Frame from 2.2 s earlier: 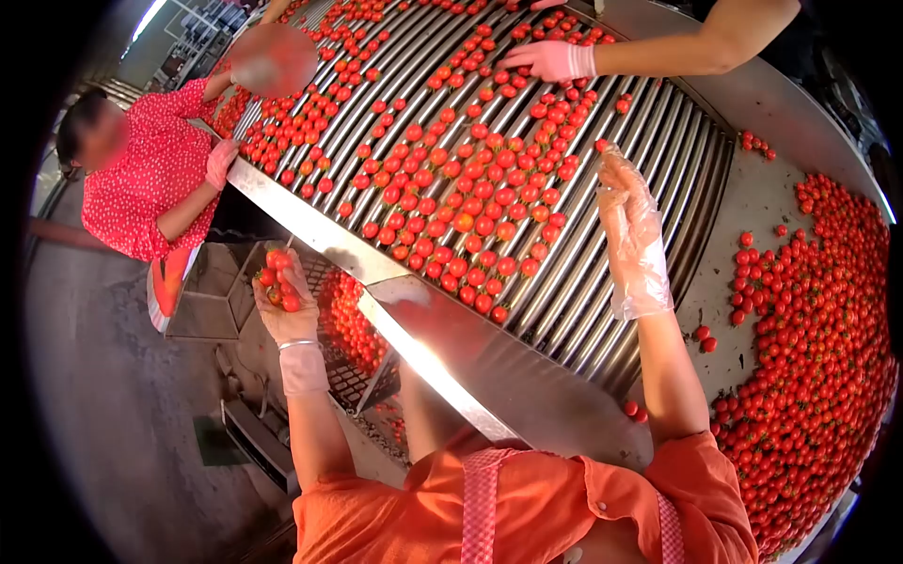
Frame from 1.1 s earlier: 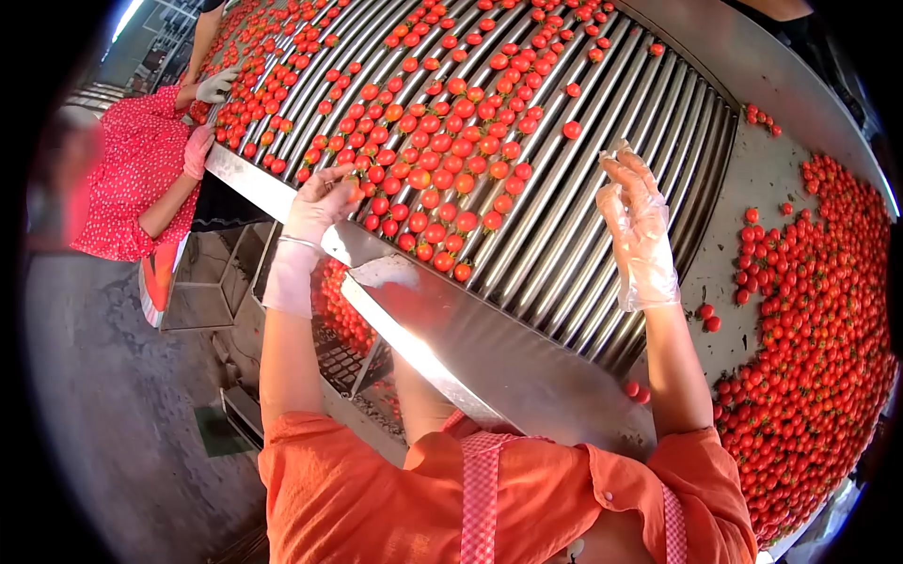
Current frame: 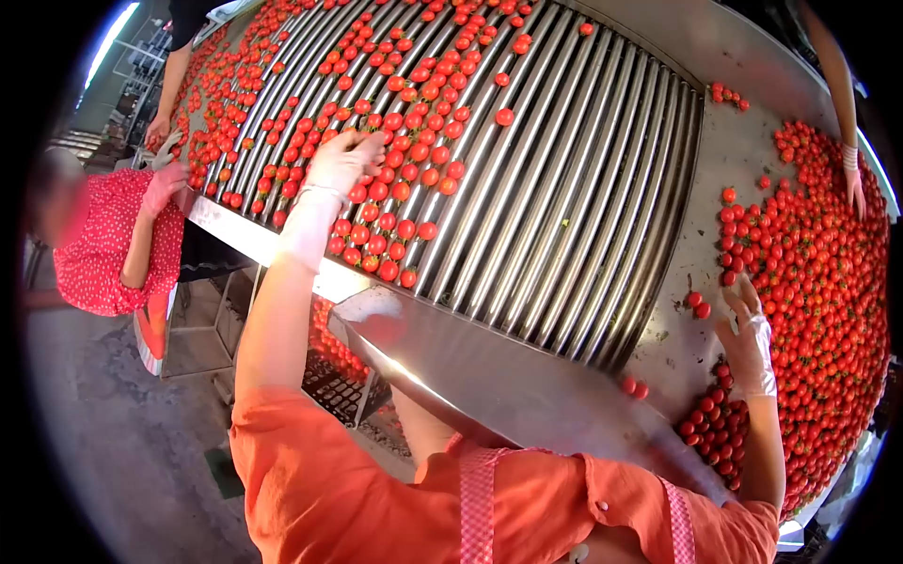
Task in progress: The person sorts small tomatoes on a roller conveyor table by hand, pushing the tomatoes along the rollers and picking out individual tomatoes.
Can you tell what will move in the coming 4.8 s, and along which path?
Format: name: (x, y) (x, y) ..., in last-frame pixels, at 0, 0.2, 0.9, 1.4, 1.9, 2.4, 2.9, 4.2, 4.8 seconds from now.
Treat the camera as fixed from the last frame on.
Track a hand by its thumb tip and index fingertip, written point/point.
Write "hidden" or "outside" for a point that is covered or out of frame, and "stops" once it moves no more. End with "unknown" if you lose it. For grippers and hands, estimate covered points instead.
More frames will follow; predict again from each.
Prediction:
left hand: (378, 140)/(376, 136) (404, 122)/(399, 113) (436, 106)/(419, 94) (282, 200)/(298, 178) (283, 280)/(269, 275) (397, 172)/(379, 158) (354, 190)/(335, 184) (413, 283)/(382, 260) (514, 176)/(503, 155)
right hand: (725, 321)/(730, 294) (765, 344)/(777, 318) (762, 330)/(779, 319) (670, 330)/(675, 294) (708, 357)/(708, 330) (729, 360)/(730, 337) (731, 361)/(733, 339) (615, 344)/(613, 316) (661, 275)/(665, 255)

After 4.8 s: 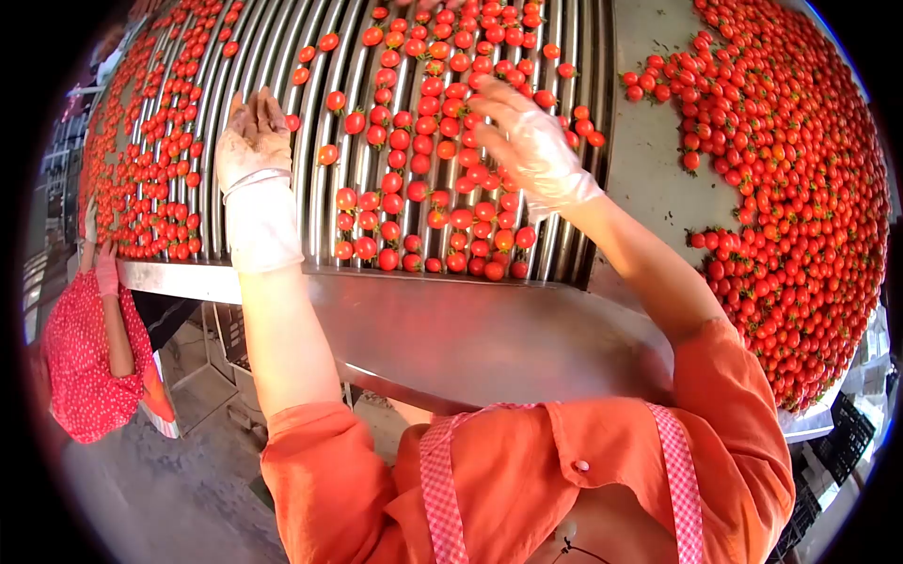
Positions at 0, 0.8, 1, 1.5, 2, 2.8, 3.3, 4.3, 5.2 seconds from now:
left hand: (247, 112)/(245, 98) (255, 97)/(259, 91) (258, 94)/(261, 86) (259, 84)/(268, 67) (261, 80)/(281, 66) (368, 66)/(399, 73) (425, 94)/(433, 106) (434, 99)/(440, 106) (499, 139)/(489, 144)
right hand: (484, 130)/(480, 102) (412, 97)/(407, 68) (430, 188)/(418, 174) (432, 108)/(432, 107) (416, 150)/(411, 144) (421, 266)/(399, 258) (445, 274)/(418, 268) (450, 161)/(444, 109) (793, 260)/(819, 246)

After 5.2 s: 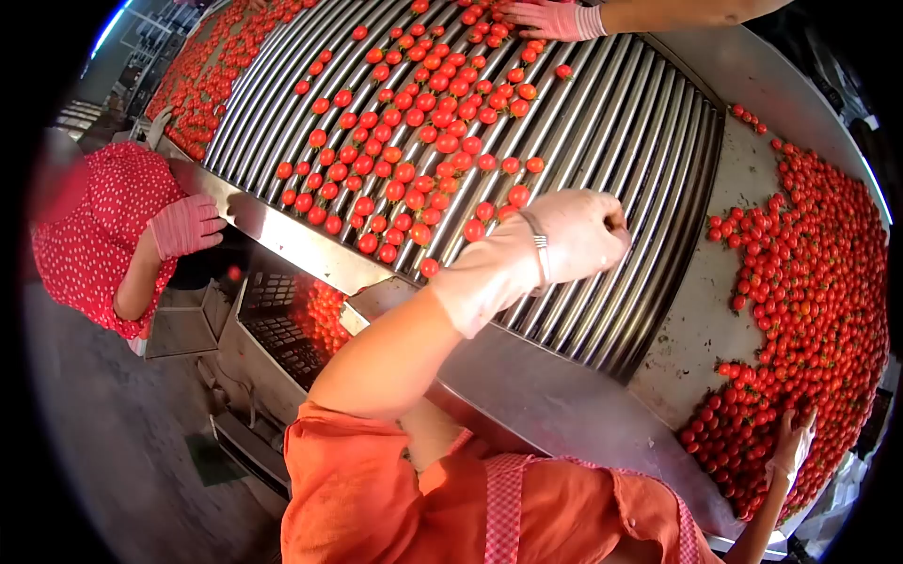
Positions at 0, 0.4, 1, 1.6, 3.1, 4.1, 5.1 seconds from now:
handful of small red tomatoes: hidden hidden hidden hidden (594, 180) (622, 172) (589, 163)
left hand: (623, 241)/(608, 241) (373, 150)/(369, 138) (300, 272)/(304, 263) (452, 213)/(446, 186) (612, 144)/(621, 159) (629, 132)/(654, 136) (606, 132)/(607, 124)
right hand: (793, 408)/(818, 399) (750, 348)/(776, 330) (731, 383)/(750, 341) (656, 381)/(664, 337) (633, 274)/(634, 255) (654, 311)/(658, 284) (635, 229)/(630, 216)

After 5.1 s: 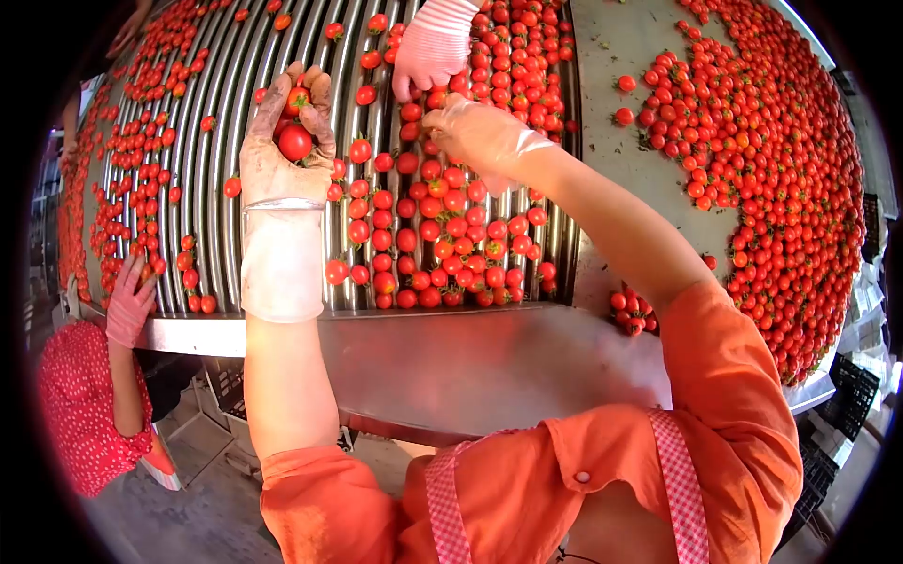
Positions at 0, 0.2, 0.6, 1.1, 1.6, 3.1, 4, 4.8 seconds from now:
handful of small red tomatoes: (293, 127) (313, 126) (321, 129) (336, 128) (352, 109) (351, 106) (428, 107) (277, 401)
left hand: (282, 84)/(295, 68) (301, 87)/(313, 71) (313, 88)/(320, 81) (323, 89)/(333, 77) (319, 76)/(363, 59) (308, 82)/(351, 58) (385, 76)/(427, 61) (250, 399)/(245, 367)
right hand: (443, 141)/(432, 129) (444, 129)/(437, 119) (460, 127)/(450, 116) (424, 123)/(411, 96) (362, 101)/(343, 69) (446, 90)/(439, 88) (489, 19)/(462, 24) (339, 263)/(311, 219)

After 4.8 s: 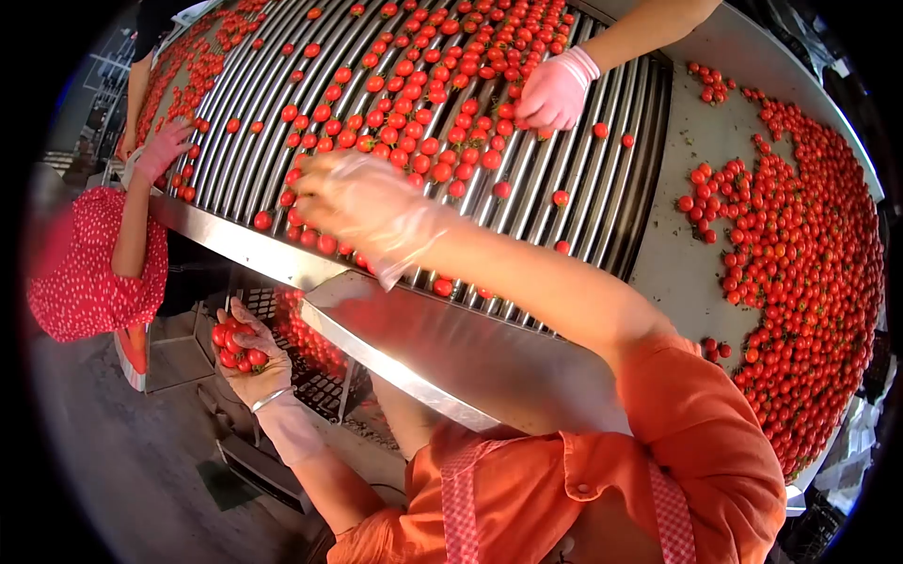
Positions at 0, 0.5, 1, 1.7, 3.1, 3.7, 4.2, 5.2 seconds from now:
handful of small red tomatoes: hidden hidden hidden (342, 163) (419, 114) (305, 259) (268, 325) hidden
cluster of small red tomatoes: hidden hidden (658, 371) (630, 348) (576, 284) (576, 284) (576, 284) hidden
left hand: (215, 336)/(221, 307) (252, 259)/(239, 247) (306, 236)/(284, 226) (317, 157)/(342, 143) (430, 94)/(432, 87) (313, 85)/(304, 83) (255, 308)/(260, 305) (401, 114)/(387, 88)
right hand: (321, 242)/(311, 193) (432, 200)/(432, 195) (617, 255)/(612, 251) (638, 355)/(632, 343) (606, 270)/(611, 219) (696, 267)/(705, 236) (720, 193)/(739, 182) (675, 304)/(689, 272)

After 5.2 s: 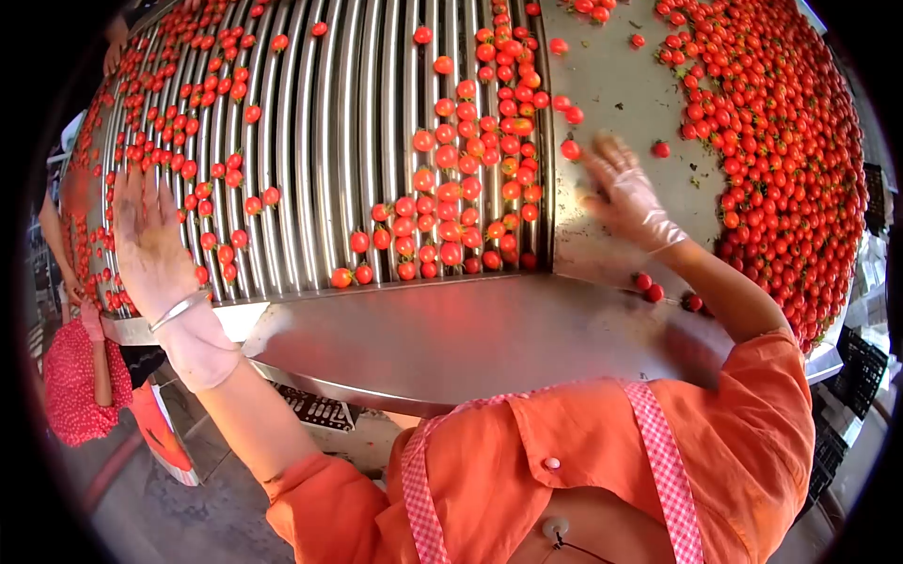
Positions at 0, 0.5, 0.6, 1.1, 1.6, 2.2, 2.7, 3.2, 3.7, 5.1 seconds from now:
handful of small red tomatoes: hidden hidden hidden hidden (335, 123) (336, 131) (376, 129) (361, 114) (360, 113) (438, 121)
left hand: (125, 198)/(129, 172) (264, 99)/(271, 80) (264, 95)/(271, 76) (289, 83)/(306, 71) (334, 88)/(355, 73) (340, 105)/(339, 69) (382, 109)/(389, 70) (362, 93)/(365, 56) (350, 75)/(367, 62) (431, 77)/(447, 79)
right hand: (588, 193)/(590, 145) (497, 132)/(490, 83) (488, 120)/(489, 79) (423, 220)/(416, 207) (438, 71)/(437, 40) (465, 91)/(465, 69) (408, 86)/(403, 75) (494, 70)/(502, 59) (461, 99)/(452, 80) (469, 97)/(458, 70)

